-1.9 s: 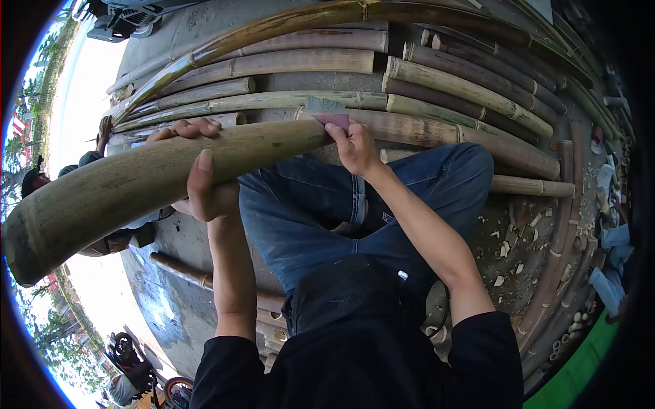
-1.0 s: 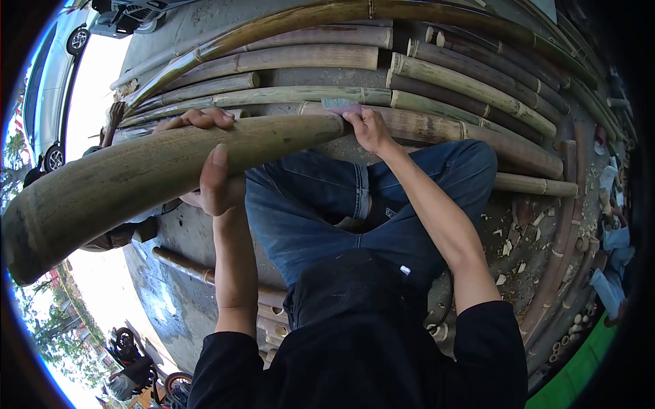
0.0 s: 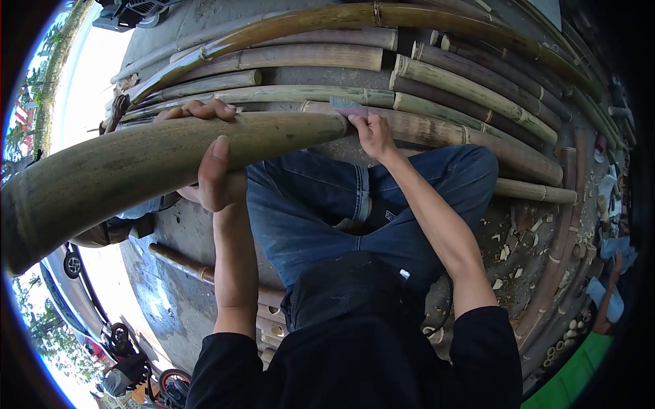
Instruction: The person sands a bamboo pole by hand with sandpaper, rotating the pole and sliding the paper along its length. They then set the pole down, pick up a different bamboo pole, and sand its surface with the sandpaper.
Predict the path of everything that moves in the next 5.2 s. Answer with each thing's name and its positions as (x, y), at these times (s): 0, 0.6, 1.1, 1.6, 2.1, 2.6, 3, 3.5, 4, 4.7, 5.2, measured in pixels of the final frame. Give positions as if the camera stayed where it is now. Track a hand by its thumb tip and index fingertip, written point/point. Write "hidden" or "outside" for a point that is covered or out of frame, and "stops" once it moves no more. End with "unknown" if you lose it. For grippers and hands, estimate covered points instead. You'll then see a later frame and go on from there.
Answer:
green bamboo pole: (192, 149) (193, 148) (189, 143) (190, 142) (187, 147) (195, 144) (197, 142) (200, 136) (198, 139) (194, 142) (204, 143)
sheet of sandpaper: (350, 107) (350, 107) (336, 109) (356, 110) (343, 117) (364, 117) (351, 115) (370, 118) (342, 108) (353, 110) (357, 109)
left hand: (215, 154)/(175, 102) (217, 151)/(177, 101) (208, 146)/(171, 99) (210, 141)/(172, 97) (209, 143)/(171, 104) (179, 130)/(181, 121) (147, 156)/(164, 124) (145, 166)/(133, 130) (149, 170)/(123, 155) (150, 173)/(147, 134) (165, 142)/(169, 124)
right hand: (350, 118)/(344, 116) (348, 115)/(349, 124) (339, 125)/(332, 123) (351, 122)/(348, 116) (334, 149)/(331, 123) (349, 127)/(350, 113) (337, 141)/(338, 117) (352, 124)/(354, 107) (326, 143)/(326, 117) (335, 137)/(341, 113) (341, 130)/(346, 109)

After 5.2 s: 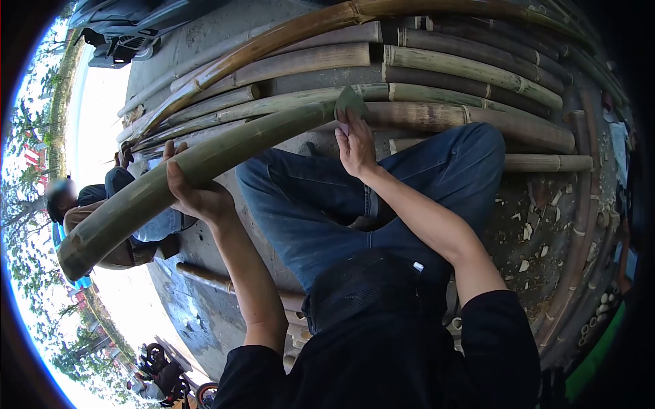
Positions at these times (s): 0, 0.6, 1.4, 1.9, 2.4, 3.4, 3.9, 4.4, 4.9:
green bamboo pole: (201, 163) (220, 158) (230, 131) (237, 125) (244, 122) (233, 143) (232, 152) (233, 151) (227, 149)
sheet of sandpaper: (349, 106) (341, 92) (350, 92) (371, 97) (352, 93) (348, 93) (366, 90) (345, 102) (354, 103)
left hand: (164, 167)/(168, 150) (174, 157)/(184, 144) (199, 117)/(193, 110) (215, 107)/(187, 120) (229, 106)/(216, 87) (270, 117)/(242, 106) (213, 149)/(202, 127) (262, 131)/(237, 113) (247, 131)/(227, 114)
right hand: (337, 130)/(338, 108) (334, 122)/(333, 96) (341, 124)/(340, 95) (358, 109)/(358, 91) (342, 127)/(338, 102) (343, 115)/(341, 96) (362, 104)/(357, 89) (346, 132)/(337, 110) (352, 121)/(346, 108)

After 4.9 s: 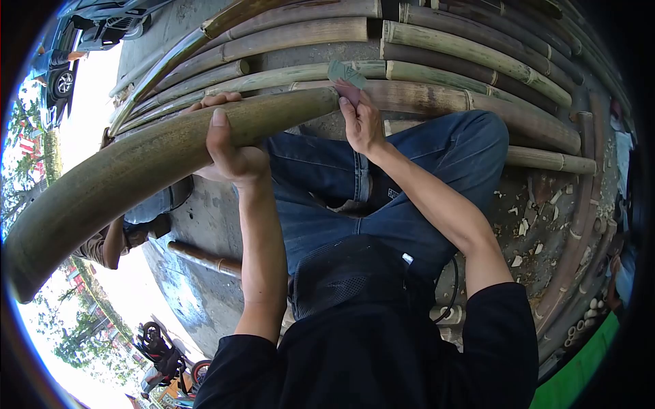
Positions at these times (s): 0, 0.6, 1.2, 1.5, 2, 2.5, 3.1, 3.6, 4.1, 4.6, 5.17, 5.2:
green bamboo pole: (196, 137) (191, 150) (190, 154) (189, 152) (184, 150) (176, 148) (181, 134) (171, 129) (175, 140) (171, 139) (178, 162) (178, 164)
sheet of sandpaper: (346, 81) (340, 86) (342, 87) (346, 88) (351, 81) (332, 89) (355, 82) (354, 80) (326, 87) (334, 83) (372, 65) (375, 64)
left hand: (215, 117)/(197, 98) (208, 133)/(190, 109) (209, 138)/(192, 113) (205, 137)/(191, 111) (203, 132)/(191, 108) (190, 125)/(194, 110) (186, 107)/(182, 98) (178, 99)/(167, 100) (179, 108)/(167, 111) (177, 106)/(162, 114) (186, 130)/(185, 128) (188, 133)/(188, 131)
right hand: (343, 100)/(337, 86) (338, 105)/(326, 96) (343, 104)/(333, 93) (344, 104)/(333, 94) (346, 92)/(341, 87) (320, 117)/(316, 96) (339, 95)/(341, 78) (342, 92)/(344, 80) (314, 119)/(314, 94) (320, 115)/(319, 90) (368, 70)/(372, 69) (373, 68)/(377, 62)

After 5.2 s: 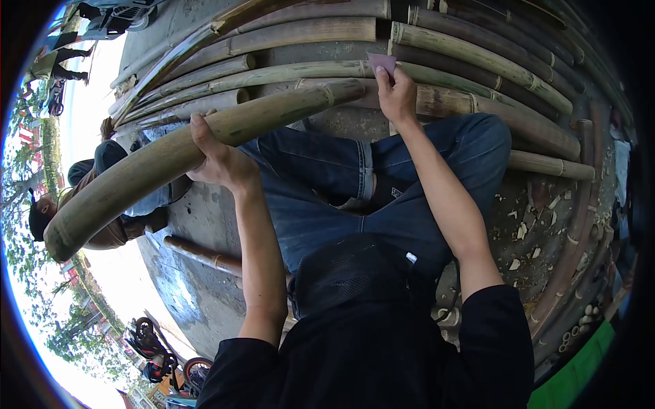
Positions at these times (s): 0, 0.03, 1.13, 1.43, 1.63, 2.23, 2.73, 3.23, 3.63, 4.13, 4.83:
sheet of sandpaper: (382, 64) (385, 63) (346, 137) (361, 121) (371, 116) (363, 123) (366, 127) (375, 115) (374, 135) (356, 148) (379, 109)
left hand: (196, 116)/(194, 116) (197, 119)/(196, 118) (189, 115)/(192, 114) (190, 115)/(194, 115) (191, 115)/(194, 116) (194, 120)/(200, 116) (198, 123)/(205, 117) (207, 134)/(197, 122) (218, 141)/(193, 119) stops
right hand: (377, 69)/(381, 68) (383, 67)/(386, 62) (352, 111)/(330, 86) (358, 85)/(343, 84) (360, 82)/(353, 83) (345, 120)/(349, 76) (355, 95)/(338, 80) (368, 78)/(359, 79) (350, 128)/(350, 80) (332, 144)/(325, 85) (365, 95)/(372, 72)

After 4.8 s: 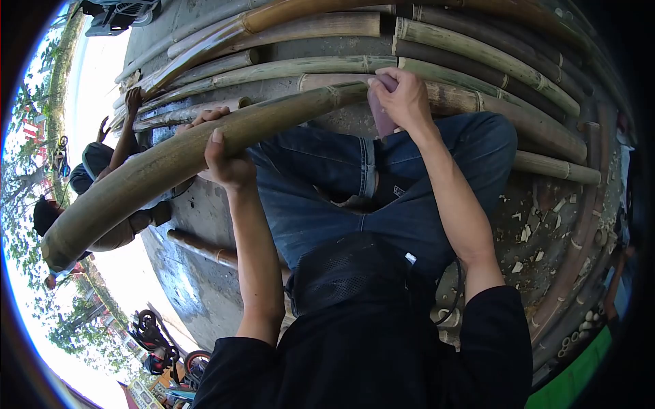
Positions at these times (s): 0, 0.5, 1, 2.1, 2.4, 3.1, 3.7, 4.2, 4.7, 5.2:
green bamboo pole: (192, 149) (195, 140) (196, 128) (193, 137) (195, 136) (190, 143) (189, 141) (191, 147) (187, 132) (183, 138)
sheet of sandpaper: (382, 105) (340, 67) (347, 68) (339, 66) (337, 66) (340, 88) (331, 83) (308, 71) (328, 92) (334, 70)
left hand: (217, 135)/(190, 118) (220, 123)/(190, 107) (225, 108)/(215, 86) (218, 116)/(217, 96) (222, 114)/(217, 101) (209, 122)/(213, 102) (210, 115)/(211, 105) (214, 120)/(216, 108) (209, 102)/(212, 93) (207, 108)/(210, 101)
right hand: (367, 91)/(375, 67) (342, 94)/(335, 79) (346, 97)/(340, 81) (339, 95)/(334, 78) (336, 99)/(332, 78) (331, 118)/(324, 101) (326, 119)/(316, 100) (311, 113)/(303, 92) (313, 126)/(307, 104) (325, 107)/(333, 71)

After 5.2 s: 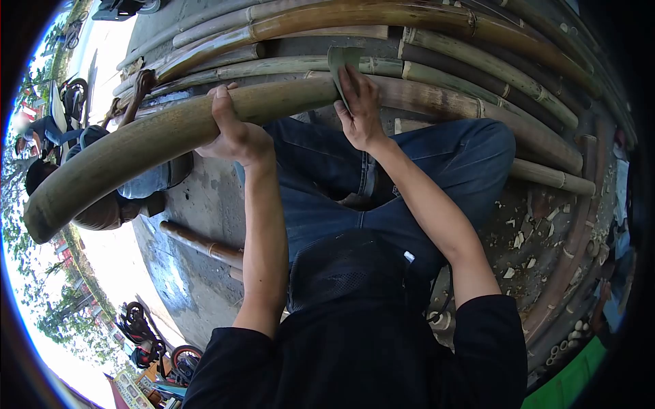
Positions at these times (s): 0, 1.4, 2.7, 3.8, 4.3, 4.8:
green bamboo pole: (192, 121) (198, 114) (217, 125) (214, 120) (232, 125) (218, 131)
sheet of sandpaper: (344, 67) (321, 61) (328, 75) (355, 73) (342, 82) (356, 88)
left hand: (219, 92)/(222, 86) (216, 75)/(187, 90) (167, 172)/(166, 103) (188, 125)/(159, 90) (229, 160)/(184, 90) (191, 118)/(172, 114)
right hand: (332, 103)/(343, 69) (317, 105)/(325, 59) (324, 106)/(329, 70) (342, 108)/(357, 67) (331, 114)/(338, 76) (352, 106)/(361, 74)

